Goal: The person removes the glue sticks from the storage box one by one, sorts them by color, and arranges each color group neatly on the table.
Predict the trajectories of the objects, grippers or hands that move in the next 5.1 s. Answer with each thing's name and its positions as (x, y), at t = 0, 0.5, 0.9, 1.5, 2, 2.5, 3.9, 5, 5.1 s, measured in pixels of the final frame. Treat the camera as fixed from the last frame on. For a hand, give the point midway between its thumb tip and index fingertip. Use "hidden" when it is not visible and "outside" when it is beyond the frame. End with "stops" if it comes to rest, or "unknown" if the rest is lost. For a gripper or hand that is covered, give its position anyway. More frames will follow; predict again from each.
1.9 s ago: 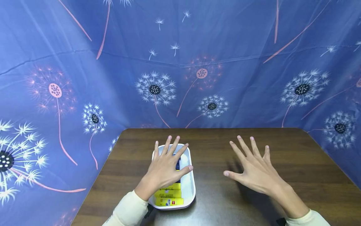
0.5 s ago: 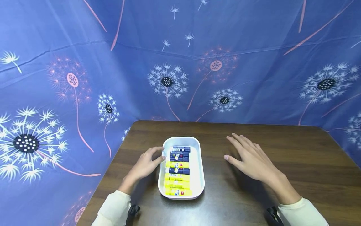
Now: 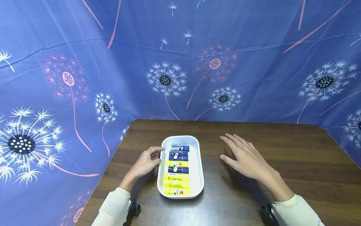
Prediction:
blue glue stick: (180, 148) (180, 148) (180, 148) (178, 148) (177, 147) (178, 148) (223, 150) stops
left hand: (165, 156) (166, 156) (165, 156) (166, 157) (166, 157) (166, 157) (172, 158) stops
right hand: (225, 147) (203, 144) (183, 145) (180, 146) (179, 148) (179, 147) (228, 148) (221, 138) (213, 139)

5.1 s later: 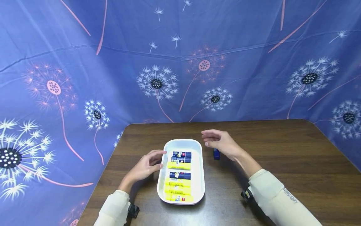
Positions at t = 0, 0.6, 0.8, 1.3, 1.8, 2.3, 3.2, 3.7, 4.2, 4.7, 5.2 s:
blue glue stick: (182, 154) (182, 154) (179, 152) (180, 152) (180, 153) (183, 150) (232, 139) (230, 147) (229, 145) (223, 147) (223, 147)
right hand: (207, 139) (180, 150) (178, 151) (178, 154) (178, 155) (178, 150) (234, 132) (233, 142) (233, 142) (229, 131) (197, 134)

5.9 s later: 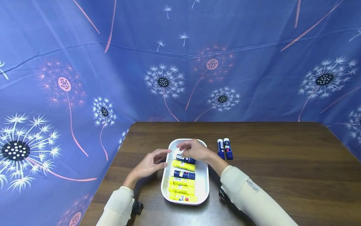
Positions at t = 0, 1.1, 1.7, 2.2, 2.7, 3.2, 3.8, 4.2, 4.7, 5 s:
blue glue stick: (186, 159) (183, 158) (187, 150) (225, 134) (248, 141) (245, 147) (241, 148) (241, 149) (235, 148) (235, 148)
right hand: (182, 153) (183, 159) (186, 147) (226, 130) (251, 136) (249, 143) (245, 144) (244, 144) (247, 133) (229, 132)

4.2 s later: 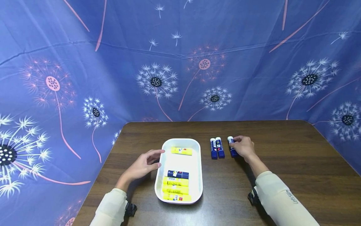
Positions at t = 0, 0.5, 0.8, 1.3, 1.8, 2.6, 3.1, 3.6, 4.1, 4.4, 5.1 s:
yellow glue stick: (182, 151) (182, 151) (182, 151) (182, 151) (182, 151) (177, 152) (179, 155) (179, 153) (195, 141) (206, 148) (220, 184)
right hand: (236, 143) (239, 131) (221, 131) (190, 139) (180, 145) (178, 151) (179, 154) (179, 150) (197, 137) (210, 143) (224, 179)

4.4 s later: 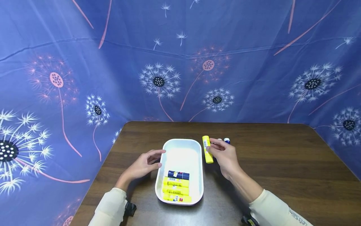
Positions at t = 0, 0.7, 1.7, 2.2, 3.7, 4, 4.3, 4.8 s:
yellow glue stick: (208, 149) (221, 186) (218, 189) stops
right hand: (212, 144) (225, 181) (222, 185) (225, 171) (176, 169) (175, 175) stops

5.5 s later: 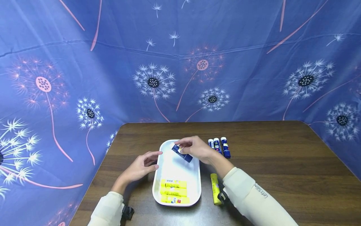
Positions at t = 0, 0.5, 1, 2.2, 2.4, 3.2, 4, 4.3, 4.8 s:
blue glue stick: (182, 153) (211, 136) (233, 139) (237, 147) (237, 147) hidden (237, 147) stops
right hand: (180, 149) (214, 131) (237, 135) (243, 142) (244, 142) (216, 129) (177, 159) (171, 171) (170, 182)

